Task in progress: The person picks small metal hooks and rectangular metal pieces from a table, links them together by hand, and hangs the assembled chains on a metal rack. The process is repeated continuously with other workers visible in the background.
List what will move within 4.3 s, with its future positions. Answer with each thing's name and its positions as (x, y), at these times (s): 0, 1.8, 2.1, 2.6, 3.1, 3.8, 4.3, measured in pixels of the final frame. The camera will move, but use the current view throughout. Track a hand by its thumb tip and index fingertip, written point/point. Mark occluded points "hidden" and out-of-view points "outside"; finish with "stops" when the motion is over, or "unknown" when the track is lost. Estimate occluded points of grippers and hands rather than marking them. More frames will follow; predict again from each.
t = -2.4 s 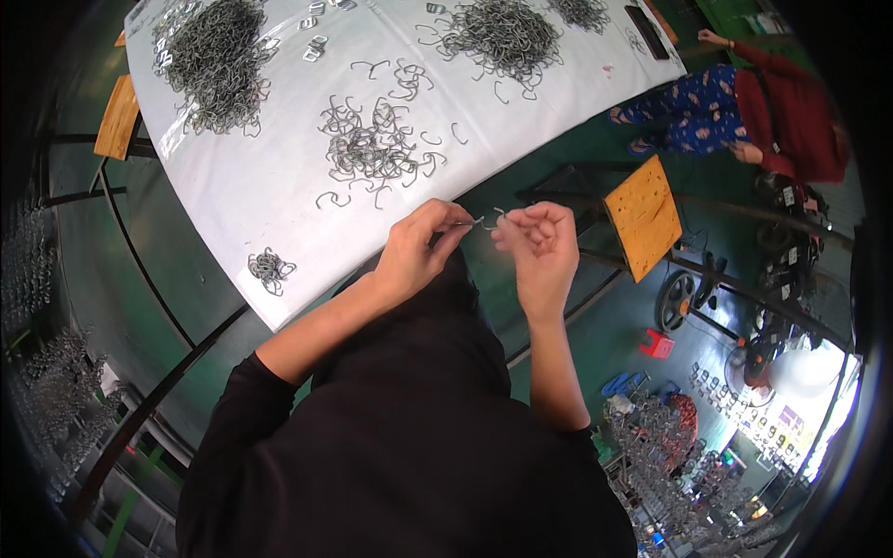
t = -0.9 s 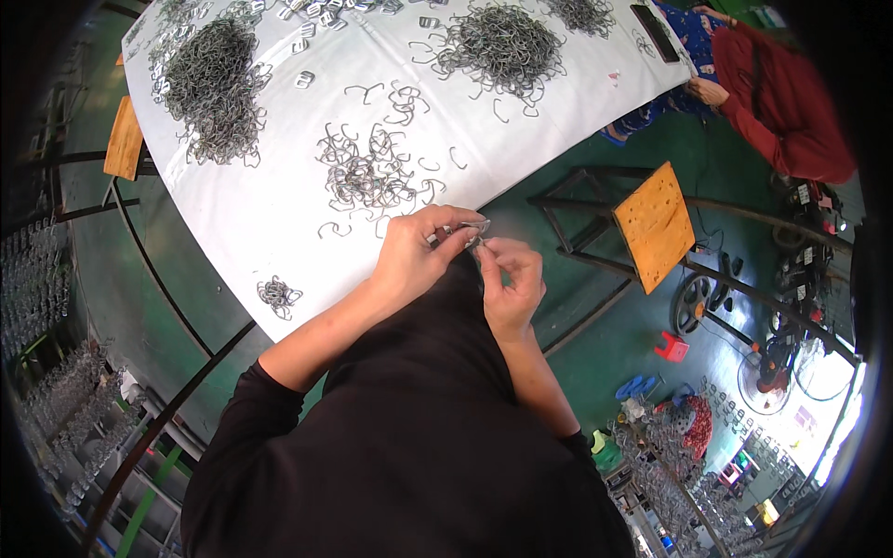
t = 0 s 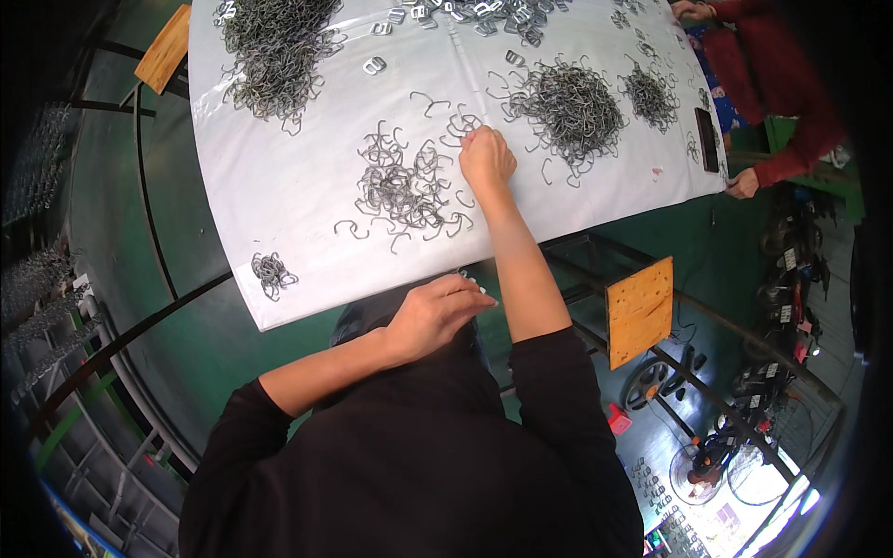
chain of metal hooks and plates: (477, 287) (478, 292) (490, 294) (485, 284) (482, 287) (493, 298) (493, 295)
rectangular metal plate: (374, 66) (501, 285) (504, 297) hidden hidden hidden hidden
metal wire hook: hidden hidden hidden hidden (482, 124) (504, 300) hidden
left hand: (473, 312)/(491, 302) (480, 278)/(486, 270) (484, 290)/(496, 282) (483, 307)/(495, 297) (481, 311)/(492, 300) (478, 301)/(488, 293) (394, 51)/(389, 39)
right hand: (467, 141)/(474, 142) (489, 306)/(501, 317) (486, 299)/(497, 311) (512, 180)/(517, 176) (486, 126)/(491, 121) (503, 314)/(524, 314) (518, 331)/(539, 345)

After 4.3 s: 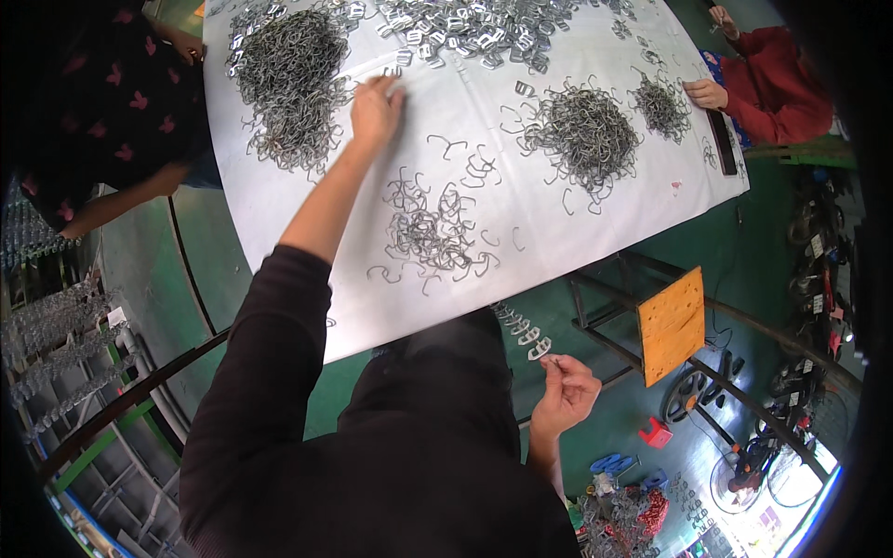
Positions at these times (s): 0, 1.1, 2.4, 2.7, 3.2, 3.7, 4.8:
chain of metal hooks and plates: (522, 331) (518, 333) (513, 333) (525, 339) (530, 341) (554, 321) (547, 315)
rectangular metal plate: (393, 73) (525, 323) hidden hidden hidden hidden hidden
metal wire hook: hidden hidden (534, 342) (540, 356) (566, 373) (579, 353) (564, 337)
handful of rectangular metal plates: hidden hidden hidden hidden hidden (465, 34) (446, 118)
left hand: (406, 93)/(400, 81) (505, 337)/(533, 322) (507, 339)/(510, 329) (504, 341)/(511, 329) (503, 200)/(524, 179) (476, 68)/(473, 54) (483, 129)/(478, 115)
right hand: (547, 364)/(568, 377) (516, 336)/(532, 341) (540, 351)/(570, 342) (541, 362)/(566, 368) (562, 374)/(583, 386) (576, 357)/(597, 365) (563, 341)/(581, 351)

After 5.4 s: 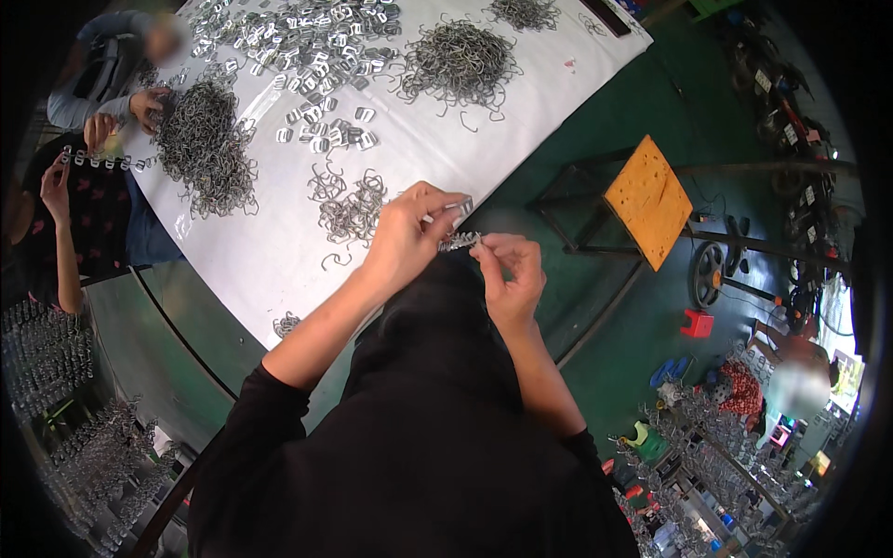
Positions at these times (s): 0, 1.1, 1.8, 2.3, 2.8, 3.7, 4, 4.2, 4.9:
chain of metal hooks and plates: (460, 241) (452, 231) (453, 234) (448, 248) (453, 253) (468, 265) (474, 263) (482, 264) (466, 251)
handful of metal wire hooks: hidden (434, 77) (435, 90) (414, 130) (422, 138) stops
metal wire hook: hidden hidden hidden hidden (432, 99) (486, 243) (490, 261) (500, 266) hidden
left hand: (449, 212)/(463, 198) (477, 261)/(485, 239) (479, 265)/(486, 245) (477, 279)/(486, 258) (478, 285)/(484, 267) (461, 276)/(463, 264) (469, 272)/(468, 261) (465, 265)/(466, 250) (377, 121)/(377, 115)
right hand: (482, 246)/(496, 248) (418, 130)/(406, 108) (457, 104)/(437, 86) (414, 159)/(403, 136) (435, 102)/(439, 99) (497, 241)/(507, 226) (500, 264)/(513, 258) (505, 267)/(522, 267) (495, 268)/(516, 272)

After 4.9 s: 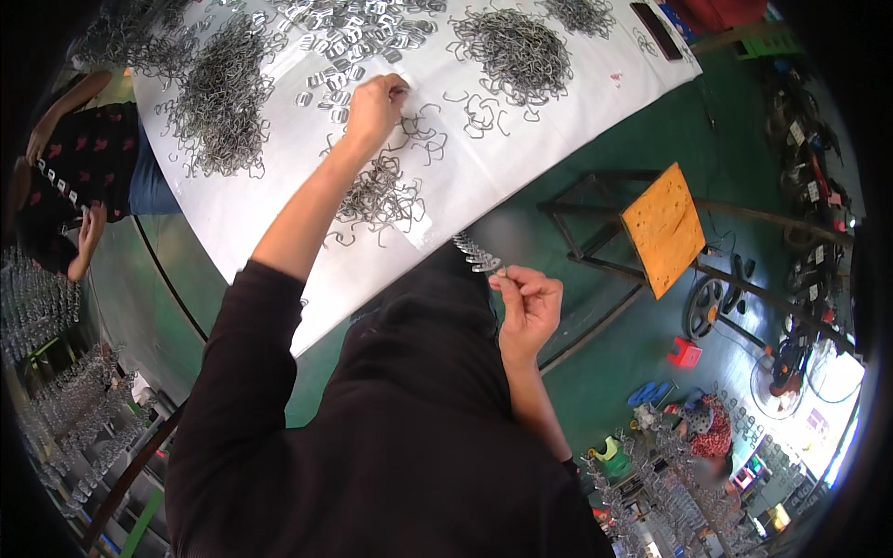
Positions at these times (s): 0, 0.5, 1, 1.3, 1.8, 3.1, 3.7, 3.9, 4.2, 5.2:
rectangular metal plate: (400, 88) (492, 250) hidden hidden hidden hidden hidden hidden hidden hidden
metal wire hook: hidden hidden hidden (430, 110) (507, 257) hidden hidden hidden hidden hidden
rectangular metal plate: hidden hidden hidden hidden hidden (476, 220) (486, 249) hidden hidden hidden
metal wire hook: hidden hidden hidden hidden hidden hidden hidden (487, 101) (490, 101) (503, 268)
left hand: (404, 99)/(406, 92) (489, 257)/(494, 246) (480, 273)/(484, 263) (479, 283)/(483, 270) (479, 268)/(479, 258) (470, 223)/(469, 215) (478, 254)/(483, 244) (479, 264)/(486, 251) (482, 265)/(489, 251) (349, 131)/(357, 109)
right hand: (504, 279)/(525, 287) (498, 266)/(515, 272) (469, 123)/(472, 117) (429, 108)/(434, 101) (514, 260)/(542, 238) (494, 259)/(515, 255) (513, 151)/(518, 146) (489, 103)/(494, 97) (491, 107)/(495, 100) (504, 274)/(534, 268)

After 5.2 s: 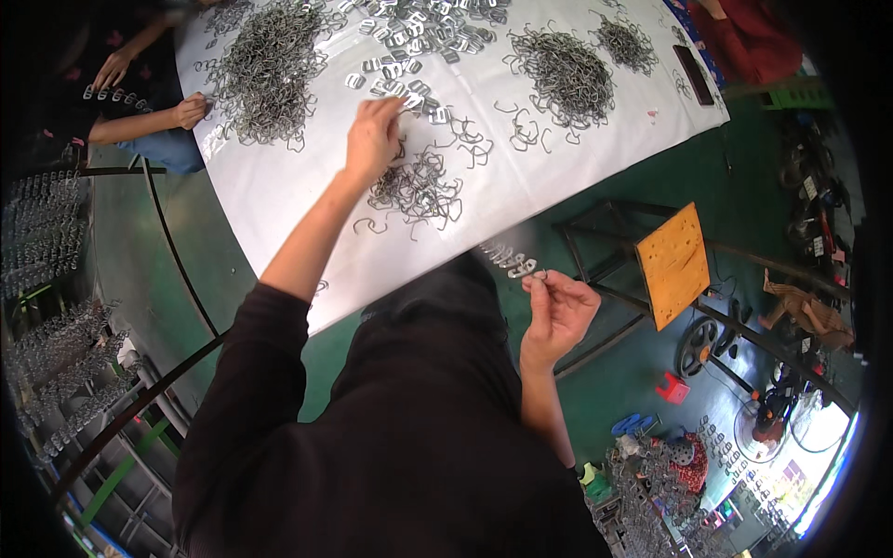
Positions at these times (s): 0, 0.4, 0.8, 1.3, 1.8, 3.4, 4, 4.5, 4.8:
chain of metal hooks and plates: (509, 261) (499, 260) (494, 252) (517, 248) (512, 252) (509, 274) (525, 270) (524, 242) (517, 241)
rectangular metal plate: hidden (394, 79) (493, 219) (521, 252) hidden hidden hidden hidden hidden
metal wire hook: hidden hidden hidden hidden (512, 148) (536, 286) hidden hidden hidden
rectangular metal plate: hidden hidden hidden hidden hidden (392, 89) (535, 255) hidden hidden
left hand: (398, 121)/(410, 101) (397, 82)/(399, 77) (485, 221)/(487, 215) (508, 259)/(517, 248) (510, 274)/(519, 261) (397, 92)/(400, 82) (529, 255)/(537, 246) (525, 274)/(537, 261) (525, 276)/(535, 260)
right hand: (537, 282)/(566, 280) (517, 281)/(544, 276) (507, 263)/(527, 259) (531, 246)/(545, 241) (509, 148)/(518, 147) (534, 295)/(549, 315) (528, 271)/(537, 288) (528, 150)/(532, 149) (518, 134)/(525, 136)

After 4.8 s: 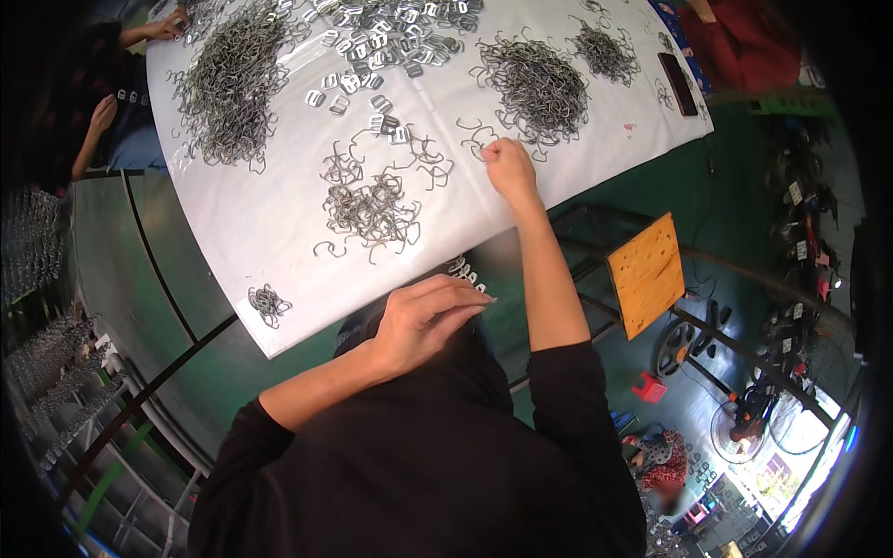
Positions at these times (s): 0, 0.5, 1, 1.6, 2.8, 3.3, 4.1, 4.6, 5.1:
chain of metal hooks and plates: (467, 276) (469, 293) (475, 306) (450, 299) (446, 292) (427, 292) (417, 291) (481, 323) (546, 380)
metal wire hook: (487, 152) (512, 272) (502, 323) hidden hidden hidden hidden hidden hidden
rectangular metal plate: hidden hidden hidden (379, 88) (465, 314) hidden hidden hidden hidden
metal wire hook: hidden hidden hidden hidden hidden hidden (370, 131) (534, 273) (577, 395)
left hand: (475, 311)/(485, 297) (463, 299)/(465, 287) (446, 273)/(452, 262) (386, 97)/(382, 92) (450, 325)/(463, 311) (457, 342)/(470, 329) (466, 334)/(472, 322) (470, 329)/(488, 321) (533, 378)/(549, 374)
right hand: (484, 149)/(491, 150) (527, 279)/(545, 268) (500, 325)/(523, 344) (474, 326)/(496, 341) (496, 273)/(510, 264) (448, 169)/(452, 167) (372, 126)/(371, 123) (540, 282)/(565, 269) (572, 404)/(583, 407)

